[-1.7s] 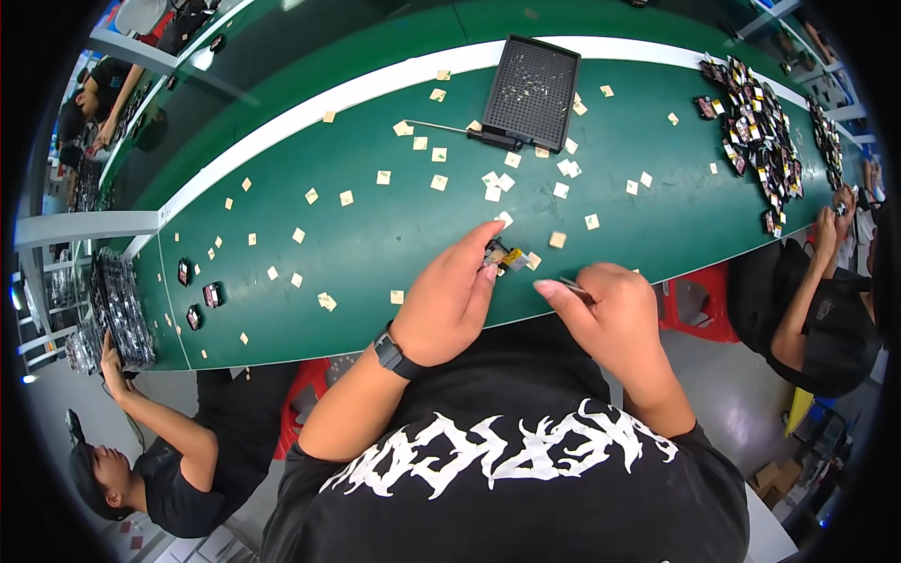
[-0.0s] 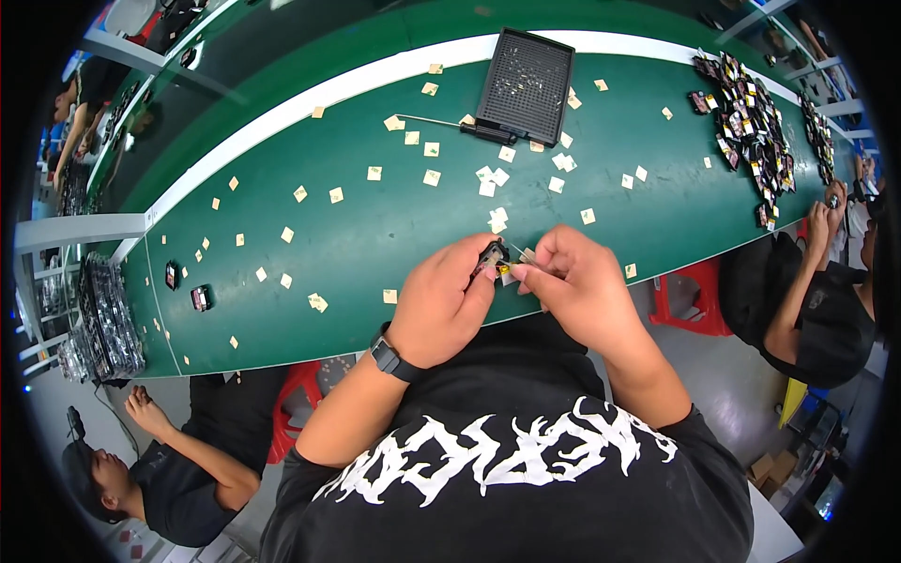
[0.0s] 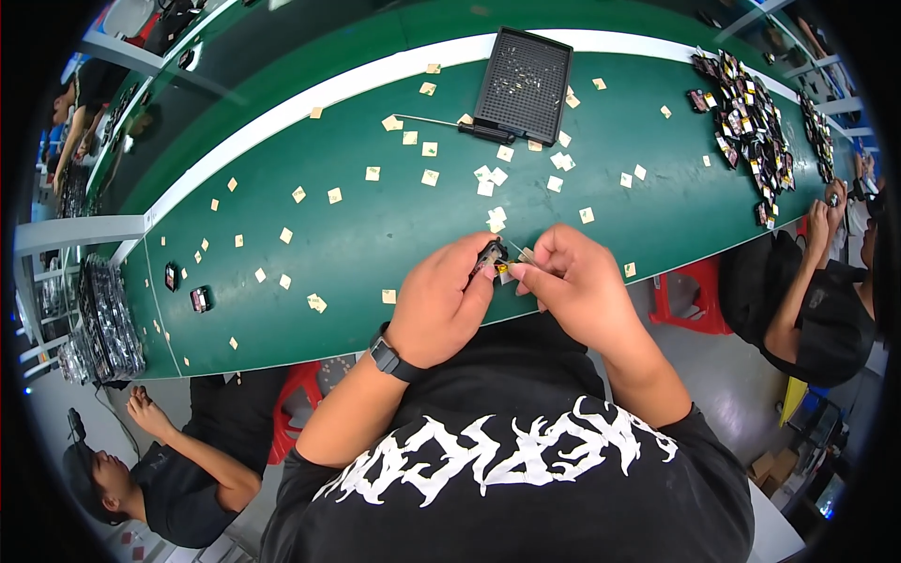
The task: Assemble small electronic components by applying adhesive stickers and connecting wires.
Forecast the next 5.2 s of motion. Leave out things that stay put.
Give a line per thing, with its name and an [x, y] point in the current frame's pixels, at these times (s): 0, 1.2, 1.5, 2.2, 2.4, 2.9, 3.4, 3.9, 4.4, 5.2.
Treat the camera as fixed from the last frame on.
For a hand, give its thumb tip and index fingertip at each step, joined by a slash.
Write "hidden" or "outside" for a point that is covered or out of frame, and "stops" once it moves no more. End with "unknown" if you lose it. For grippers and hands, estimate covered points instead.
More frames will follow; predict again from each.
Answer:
black watch case with red circuit board: [493, 260] [480, 256] [481, 257] [484, 261] [481, 261] [487, 262] [466, 248] [465, 247] [463, 253] [473, 265]
metal tweezers: [532, 259] hidden hidden [531, 265] [530, 267] [542, 235] [528, 216] [515, 250] [502, 283] [578, 292]
cream square adhesive backing paper: [527, 256] [517, 242] [514, 238] [512, 252] [507, 240] [527, 207] [518, 209] [496, 253] [487, 262] hidden
left hand: [485, 270]/[492, 240] [477, 268]/[486, 243] [479, 271]/[485, 245] [482, 270]/[491, 242] [479, 274]/[489, 239] [477, 279]/[495, 241] [467, 266]/[476, 224] [468, 260]/[476, 216] [465, 276]/[478, 219] [457, 284]/[486, 227]
right hand: [520, 268]/[540, 271] [503, 272]/[505, 255] [507, 267]/[505, 255] [502, 272]/[508, 263] [502, 268]/[500, 256] [496, 258]/[517, 254] [496, 254]/[508, 253] [511, 269]/[488, 232] [512, 267]/[481, 236] [547, 292]/[564, 284]

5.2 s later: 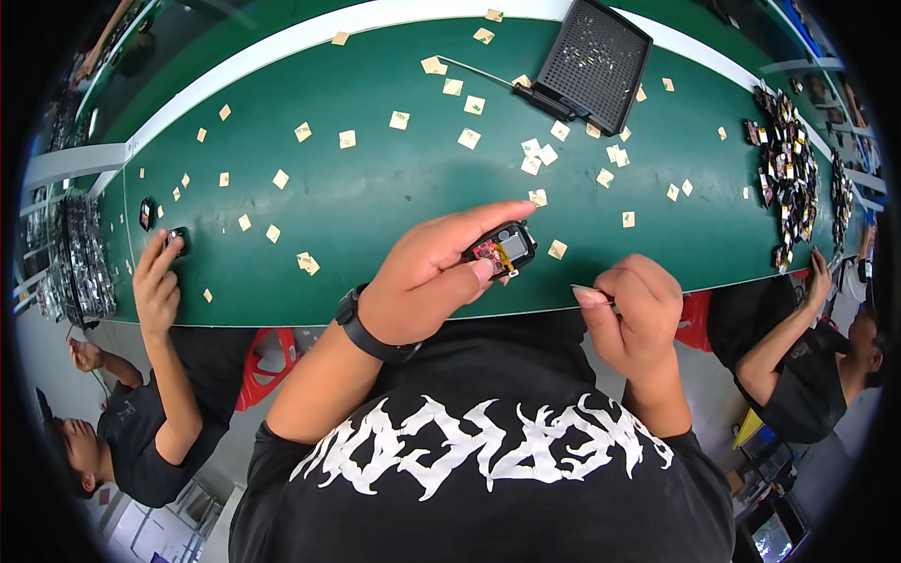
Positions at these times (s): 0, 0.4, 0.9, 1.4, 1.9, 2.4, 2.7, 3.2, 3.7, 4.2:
black watch case with red circuit board: [501, 249] [530, 299] [537, 349] [546, 372] [542, 386] [517, 375] [507, 362] [496, 361] [502, 358] [511, 345]
metal tweezers: [607, 300] [594, 323] [572, 360] [553, 368] [543, 372] [527, 373] [520, 370] [514, 372] [514, 369] [511, 355]
left hand: [481, 268]/[522, 208] [490, 314]/[548, 252] [497, 350]/[557, 284] [505, 334]/[558, 298] [503, 336]/[554, 304] [489, 327]/[543, 303] [482, 317]/[532, 294] [479, 320]/[530, 296] [479, 313]/[527, 292] [483, 313]/[526, 284]
right hand: [573, 293]/[595, 289] [596, 339]/[596, 312] [600, 360]/[604, 346] [588, 370]/[585, 353] [578, 379]/[572, 358] [561, 374]/[557, 358] [556, 368]/[552, 350] [552, 373]/[542, 351] [549, 368]/[543, 348] [554, 365]/[542, 339]

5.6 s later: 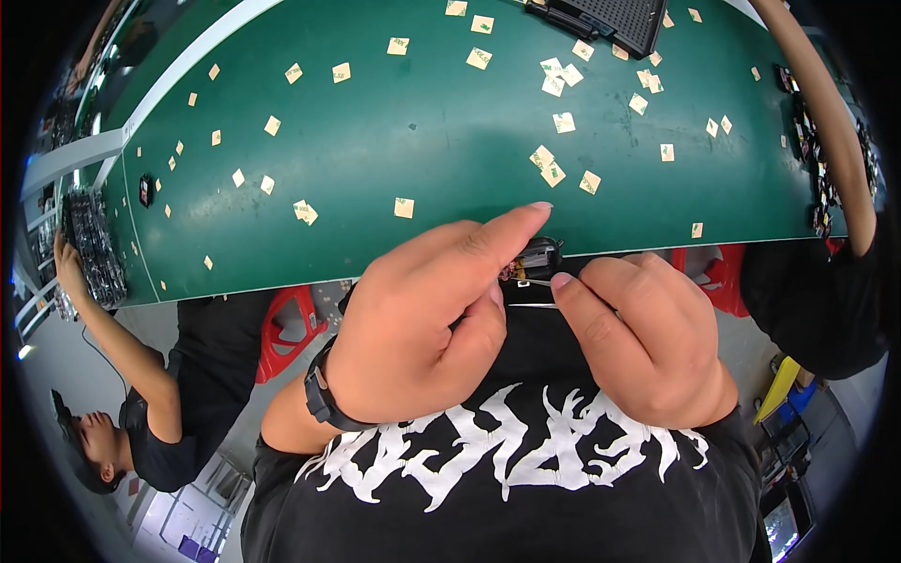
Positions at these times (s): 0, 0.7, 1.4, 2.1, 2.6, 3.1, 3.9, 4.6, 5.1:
black watch case with red circuit board: [532, 260] [474, 223] [188, 208] [170, 208] stops
black watch case with red circuit board: hidden hidden [803, 157] [605, 145] [511, 167] [529, 182] [531, 231] [537, 221] [538, 218]
metal tweezers: [546, 294] [689, 226] [791, 152] [649, 208] [594, 207] [598, 201] [588, 237] stops
cream square adhesive backing paper: hidden hidden hidden hidden hidden hidden [552, 235] [573, 204] [552, 206]
left hand: [470, 284]/[534, 206] [468, 235]/[487, 198] [186, 209]/[185, 206] [551, 206]/[542, 99] [526, 188]/[517, 143] [527, 201]/[529, 157] [523, 245]/[560, 204] [515, 237]/[543, 186] [519, 245]/[544, 177]
right hand: [583, 309]/[579, 277] [693, 244]/[701, 229] [794, 162]/[802, 159] [625, 193]/[640, 175] [591, 213]/[596, 206] [551, 210]/[588, 218] [569, 246]/[552, 211] [554, 237]/[554, 230] [543, 236]/[544, 226]

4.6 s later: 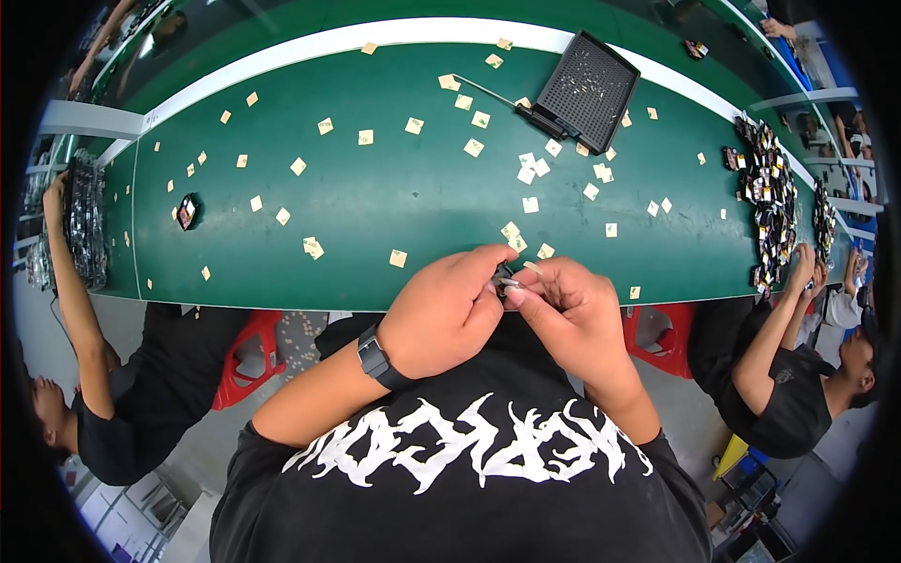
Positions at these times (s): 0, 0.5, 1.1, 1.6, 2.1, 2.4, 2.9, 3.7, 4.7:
black watch case with red circuit board: [503, 279] [503, 276] [495, 286] [487, 290] [496, 307] [498, 311] [479, 309] [496, 359] [466, 304]
metal tweezers: [535, 289] [538, 291] [537, 255] [528, 325] [513, 349] [509, 359] [522, 355] hidden [576, 328]
cream square adhesive backing paper: [532, 267] [516, 268] [525, 238] [506, 314] [491, 348] [486, 356] [502, 346] [518, 413] [560, 313]
left hand: [484, 290]/[510, 252] [486, 297]/[511, 244] [484, 300]/[515, 252] [478, 303]/[514, 260] [476, 324]/[521, 288] [479, 325]/[522, 294] [469, 320]/[514, 286] [444, 364]/[540, 304] [461, 317]/[481, 280]
right hand: [515, 292]/[515, 287] [506, 291]/[507, 283] [495, 289]/[525, 273] [517, 305]/[512, 289] [529, 325]/[517, 311] [525, 333]/[517, 320] [529, 334]/[500, 306] [528, 366]/[510, 358] [548, 329]/[559, 305]

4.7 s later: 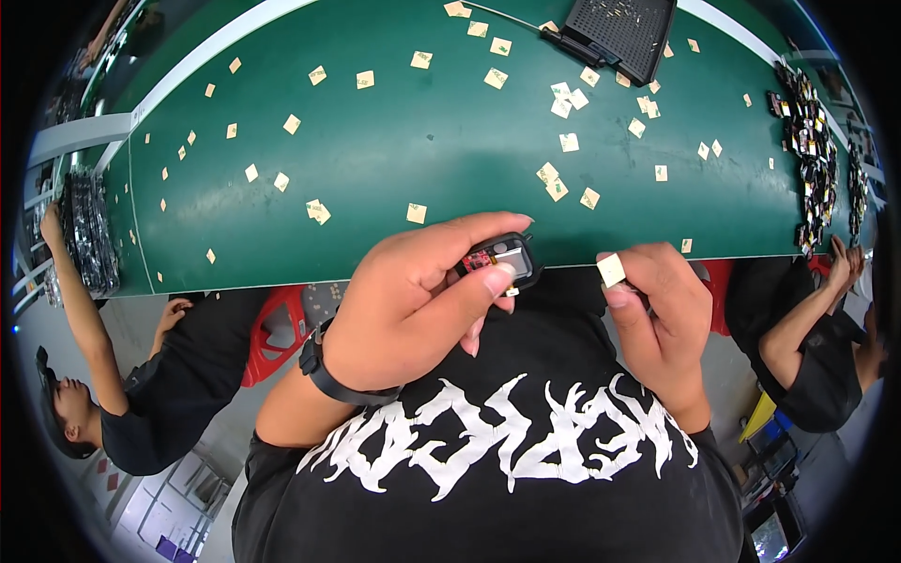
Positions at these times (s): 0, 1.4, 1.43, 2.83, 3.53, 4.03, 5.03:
black watch case with red circuit board: [501, 263] [193, 214] [192, 217] hidden hidden hidden hidden
black watch case with red circuit board: hidden [769, 106] [769, 106] [527, 184] [533, 189] [525, 192] [532, 186]
metal tweezers: [629, 289] [750, 115] [750, 114] [592, 252] [605, 221] [593, 215] [583, 192]
cream square adhesive backing paper: hidden hidden hidden hidden [590, 202] [560, 204] [560, 171]
left hand: [496, 280]/[517, 234] [185, 215]/[181, 212] [185, 216]/[179, 211] [523, 201]/[535, 149] [519, 200]/[538, 155] stops
right hand: [597, 290]/[610, 261] [765, 131]/[765, 123] [764, 131]/[764, 124] [557, 220]/[576, 221] [585, 225]/[597, 190] [562, 224]/[555, 198] [554, 199]/[548, 194]

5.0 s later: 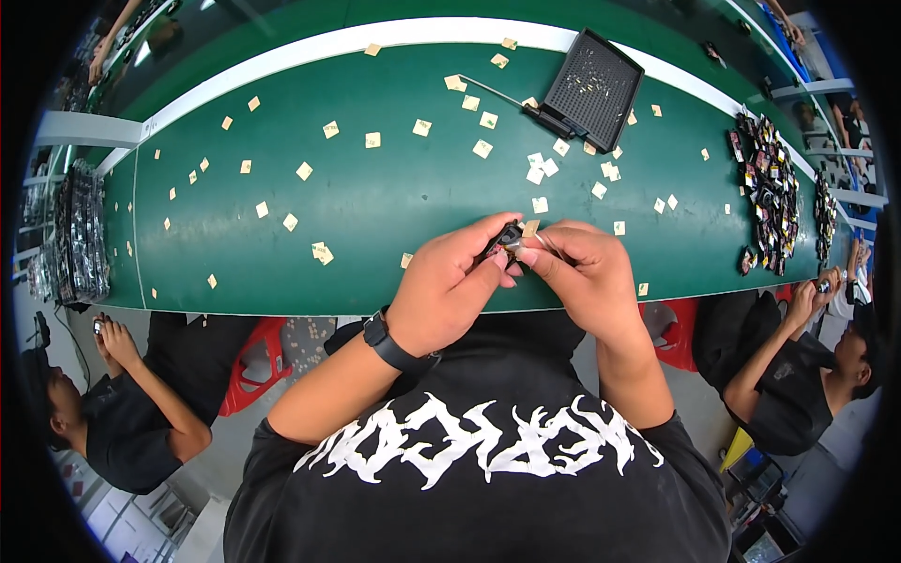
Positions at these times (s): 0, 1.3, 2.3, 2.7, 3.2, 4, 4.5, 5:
black watch case with red circuit board: [507, 242] [496, 246] [492, 249] [485, 261] [498, 279] [464, 301] [454, 306] [468, 312]
metal tweezers: [550, 248] [554, 242] [526, 294] [545, 314] [568, 321] [568, 361] [522, 340] [492, 345]
cream square adhesive backing paper: [531, 229] [540, 203] [512, 285] [526, 302] [554, 321] [538, 340] hidden hidden
left hand: [500, 257]/[514, 218] [489, 250]/[508, 222] [485, 258]/[506, 219] [491, 248]/[507, 238] [483, 306]/[512, 239] [439, 324]/[479, 257] [425, 311]/[473, 265] [440, 309]/[480, 269]
right hand: [525, 253]/[520, 249] [505, 242]/[514, 243] [504, 298]/[507, 249] [514, 314]/[510, 269] [540, 313]/[542, 282] [519, 375]/[580, 355] [555, 341]/[549, 316] [530, 344]/[524, 322]

